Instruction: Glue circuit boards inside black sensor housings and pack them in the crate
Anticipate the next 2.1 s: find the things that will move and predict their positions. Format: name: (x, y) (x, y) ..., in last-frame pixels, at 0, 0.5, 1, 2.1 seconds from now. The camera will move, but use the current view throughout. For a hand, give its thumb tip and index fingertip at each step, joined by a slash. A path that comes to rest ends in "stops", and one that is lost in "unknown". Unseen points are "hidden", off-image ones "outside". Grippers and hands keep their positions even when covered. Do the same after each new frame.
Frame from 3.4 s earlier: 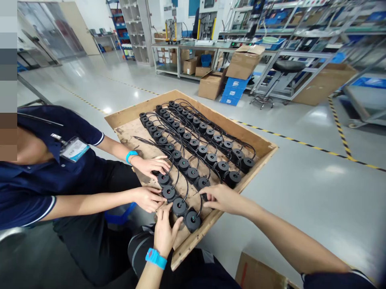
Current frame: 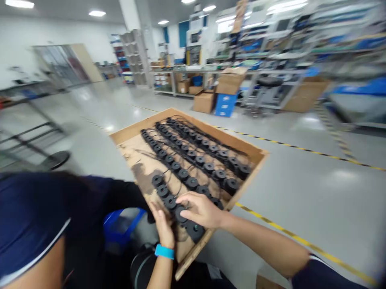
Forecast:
black sensor housing with cable: (181, 214) (179, 235) hidden hidden
left hand: (166, 210)/(156, 202) outside unknown
right hand: (181, 217)/(178, 207) outside unknown

